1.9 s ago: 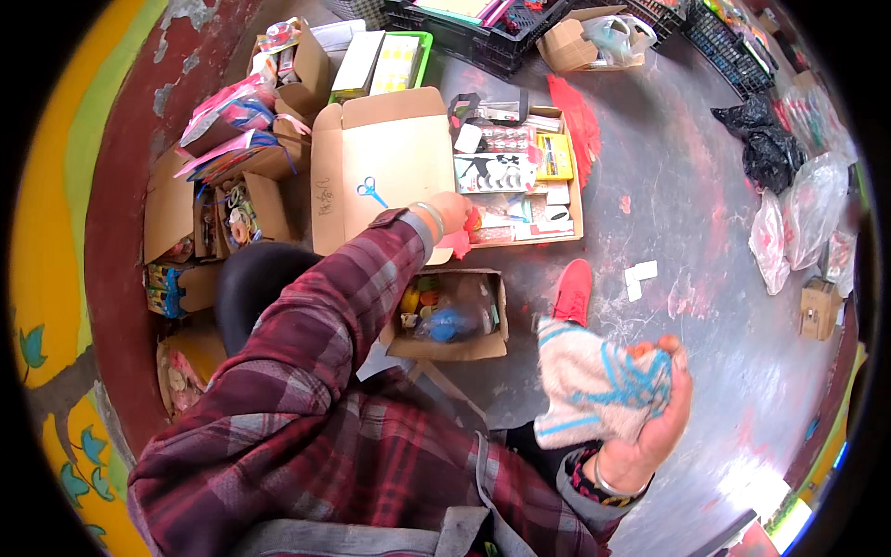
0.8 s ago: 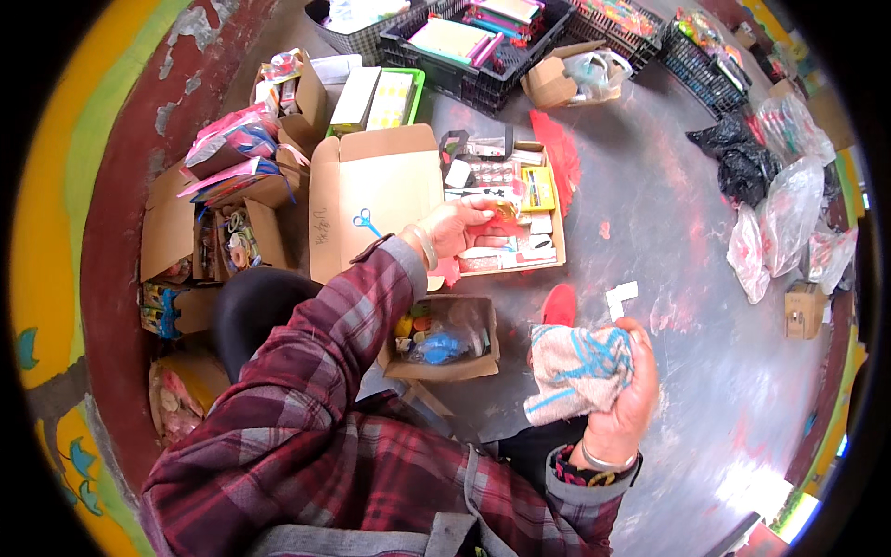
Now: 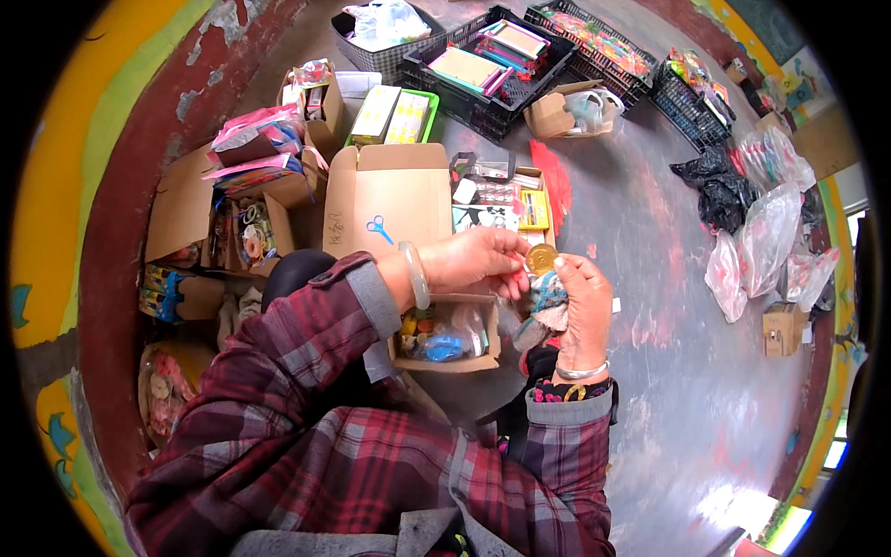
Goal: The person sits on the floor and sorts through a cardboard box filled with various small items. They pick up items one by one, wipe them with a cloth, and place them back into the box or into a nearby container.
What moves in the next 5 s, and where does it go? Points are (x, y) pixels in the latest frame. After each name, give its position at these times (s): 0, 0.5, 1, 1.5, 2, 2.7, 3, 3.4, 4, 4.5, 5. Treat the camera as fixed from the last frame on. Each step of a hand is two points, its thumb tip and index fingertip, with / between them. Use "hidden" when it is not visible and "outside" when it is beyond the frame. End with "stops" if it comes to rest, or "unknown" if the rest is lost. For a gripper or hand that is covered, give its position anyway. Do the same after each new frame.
white cloth with blue stripes: (544, 306) (512, 288) (576, 256) (498, 251) (505, 260) (559, 279) (562, 279) (565, 266) (548, 256) (541, 278) (542, 281)
gold coin: (542, 259) (510, 234) (503, 231) (498, 233) (493, 235) (510, 232) (509, 239) (514, 243) (509, 263) (452, 208) (382, 204)
small red paper scrap: (518, 283) (400, 203) stops
left hand: (519, 260)/(530, 264) (503, 219)/(527, 231) (489, 203)/(533, 219) (493, 220)/(522, 233) (491, 219)/(519, 230) (507, 224)/(520, 205) (506, 227)/(521, 206) (508, 223)/(532, 219) (506, 241)/(530, 245) (420, 173)/(487, 184) (396, 199)/(402, 193)
right hand: (561, 259)/(553, 259) (530, 238)/(522, 238) (631, 243)/(625, 227) (492, 260)/(495, 233) (499, 267)/(498, 250) (563, 266)/(571, 253) (573, 264)/(578, 254) (567, 261)/(579, 245) (552, 251)/(553, 240) (561, 249)/(560, 242) (561, 247)/(564, 238)

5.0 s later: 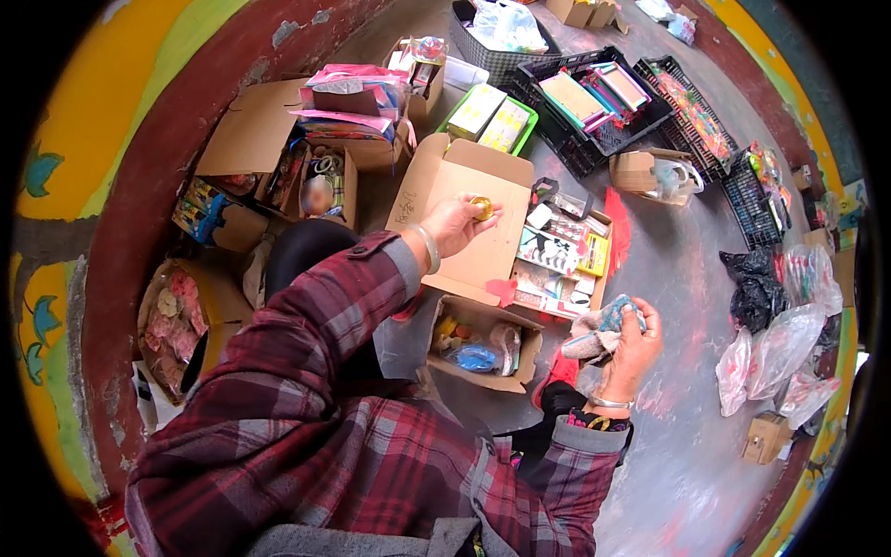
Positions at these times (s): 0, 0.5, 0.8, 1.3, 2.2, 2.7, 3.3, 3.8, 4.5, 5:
white cloth with blue stripes: (601, 330) (604, 344) (619, 361) (638, 420) (627, 420) (639, 412) (610, 350) (639, 388) (620, 379) (622, 383)
gold coin: (482, 209) (444, 257) stops
long white and red box: (571, 309) (571, 309) (571, 309) (571, 309) (570, 307) (598, 292) (586, 377) (569, 305) (484, 327) (474, 326)
left hand: (487, 205)/(492, 201) (438, 258)/(442, 252) (420, 236)/(420, 229) (546, 278)/(542, 274) (545, 307)/(545, 300) (569, 285)/(583, 292) (590, 341)/(598, 358) (546, 291)/(549, 299) (459, 329)/(465, 317) (456, 322)/(458, 313)
right hand: (628, 306)/(633, 299) (636, 323)/(639, 316) (666, 350)/(668, 340) (682, 428)/(682, 409) (675, 422)/(663, 410) (684, 421)/(680, 400) (603, 357)/(622, 337) (687, 377)/(686, 363) (670, 358)/(666, 342) (669, 361)/(664, 346)

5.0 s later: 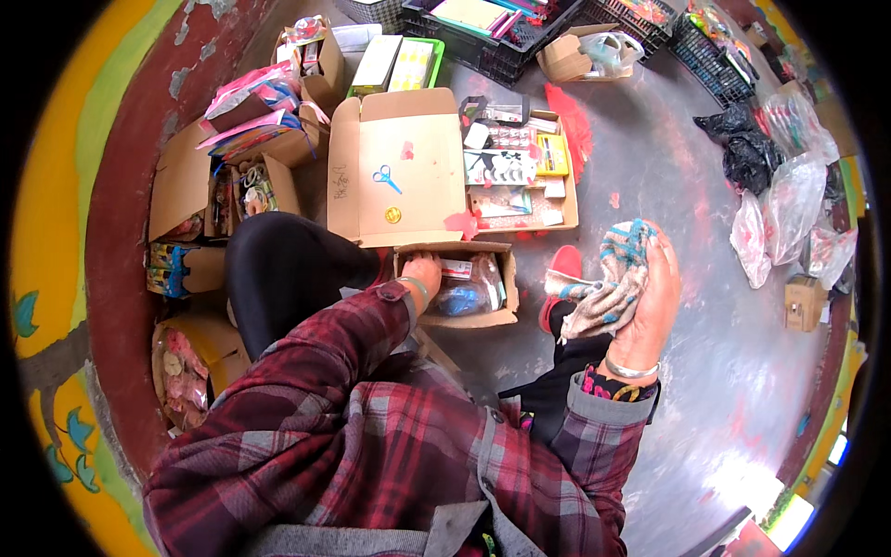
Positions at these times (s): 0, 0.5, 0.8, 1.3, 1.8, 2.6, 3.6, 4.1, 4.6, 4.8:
white cloth with blue stripes: (607, 281) (625, 290) (637, 322) (646, 339) (637, 341) (621, 311) (581, 287) (561, 246) (519, 258) (565, 256)
packaged blue eyelash curler: (501, 203) (501, 203) (501, 203) (501, 203) (512, 205) (575, 173) (551, 211) (542, 136) (511, 128) (486, 119)
left hand: (432, 272)/(432, 262) (466, 280)/(461, 282) (478, 219)/(473, 219) (494, 225)/(501, 202) (501, 219)/(508, 208) (550, 177)/(558, 162) (527, 199)/(539, 182) (466, 102)/(471, 101) (515, 154)/(534, 144) (492, 132)/(509, 118)
right hand: (655, 239)/(644, 223) (688, 263)/(673, 242) (703, 292)/(686, 264) (703, 310)/(684, 280) (691, 309)/(672, 281) (666, 289)/(652, 278) (611, 221)/(585, 216) (611, 191)/(584, 182) (557, 196)/(527, 196) (613, 202)/(581, 198)

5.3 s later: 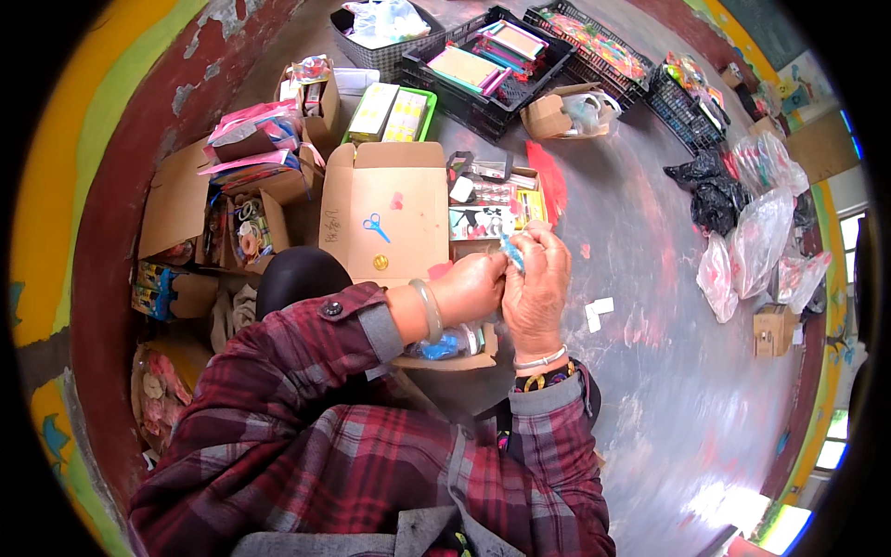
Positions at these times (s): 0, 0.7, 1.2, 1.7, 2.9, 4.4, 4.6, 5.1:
white cloth with blue stripes: (512, 252) (570, 261) (519, 276) (537, 322) (505, 271) (583, 325) stops
packaged blue eyelash curler: (497, 227) (507, 277) (498, 252) (490, 204) (502, 221) (443, 320) (446, 317) hidden
left hand: (510, 278)/(509, 274) (505, 252)/(510, 259) (489, 228)/(497, 233) (470, 194)/(483, 189) (496, 202)/(520, 220) (422, 325)/(429, 319) (425, 324)/(429, 319) (430, 328)/(431, 322)
right hand: (511, 261)/(520, 238) (571, 252)/(588, 237) (516, 283)/(519, 264) (540, 304)/(534, 297) (506, 275)/(512, 251) (611, 295)/(610, 282) (609, 295)/(607, 282) (630, 300)/(622, 287)

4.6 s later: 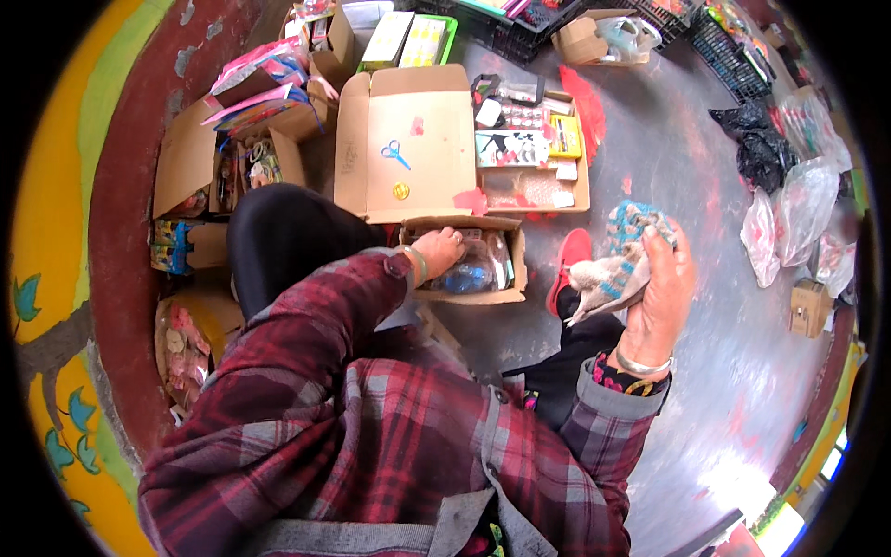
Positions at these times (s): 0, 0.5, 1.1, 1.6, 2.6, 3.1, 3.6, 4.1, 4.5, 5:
white cloth with blue stripes: (618, 262) (625, 264) (641, 312) (642, 315) (642, 191) (503, 238) (651, 251) (602, 174) (503, 214) (461, 260)
false eyelash package: (511, 149) (511, 149) (511, 149) (512, 152) (565, 216) (526, 131) (533, 183) (551, 212) (537, 164) (543, 192)
left hand: (448, 258)/(452, 253) (453, 262)/(455, 255) (495, 169)/(492, 142) (496, 165)/(506, 136) (526, 190)/(571, 207) (500, 132)/(548, 150) (522, 173)/(538, 162) (530, 191)/(552, 182) (498, 151)/(524, 146) (507, 175)/(524, 166)
right hand: (651, 229)/(649, 214) (676, 239)/(666, 221) (680, 294)/(690, 280) (699, 287)/(674, 273) (647, 200)/(668, 174) (523, 265)/(508, 228) (689, 250)/(690, 216) (606, 191)/(621, 157) (521, 233)/(510, 202) (488, 278)/(472, 258)

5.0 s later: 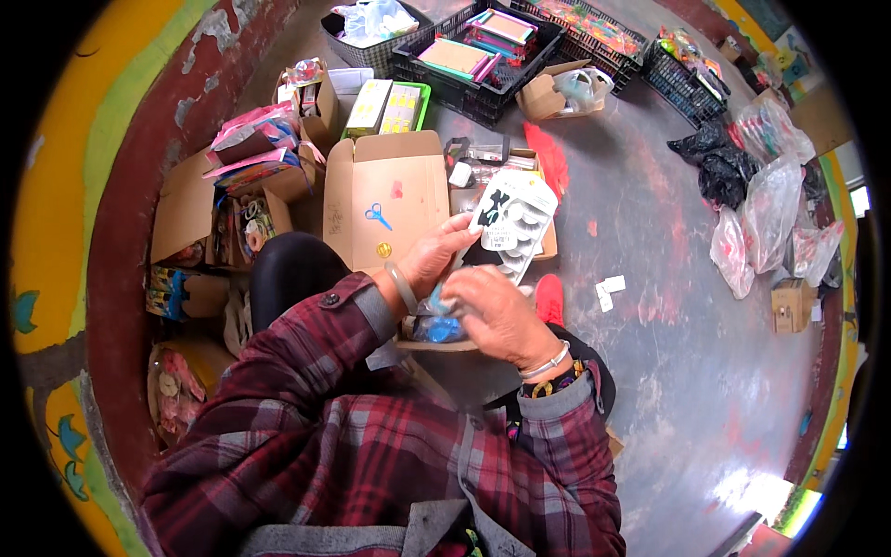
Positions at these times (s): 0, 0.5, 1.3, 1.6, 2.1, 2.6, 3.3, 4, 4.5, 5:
white cloth with blue stripes: (443, 299) (512, 341) (542, 329) (542, 323) (538, 320) (534, 320) (575, 303) (582, 303) (574, 294) (574, 314)
false eyelash package: (504, 234) (463, 229) (452, 318) stops
clear plastic packet with card: (475, 203) (475, 203) (475, 203) (475, 203) (475, 203) (475, 203) (475, 203) (475, 203) (484, 209) (546, 178)
left hand: (478, 226)/(493, 218) (438, 220)/(452, 209) (447, 308)/(459, 297) (445, 317)/(458, 299) (452, 347)/(475, 321) (450, 342)/(471, 318) (462, 223)/(457, 224) (468, 211)/(473, 194) (467, 222)/(473, 200) (523, 218)/(513, 158)
right hand: (467, 314)/(451, 297) (522, 341)/(508, 321) (549, 327)/(542, 302) (546, 324)/(537, 297) (549, 325)/(535, 298) (546, 327)/(533, 299) (603, 300)/(600, 271) (611, 299)/(601, 280) (608, 285)/(594, 273) (605, 264)/(596, 253)

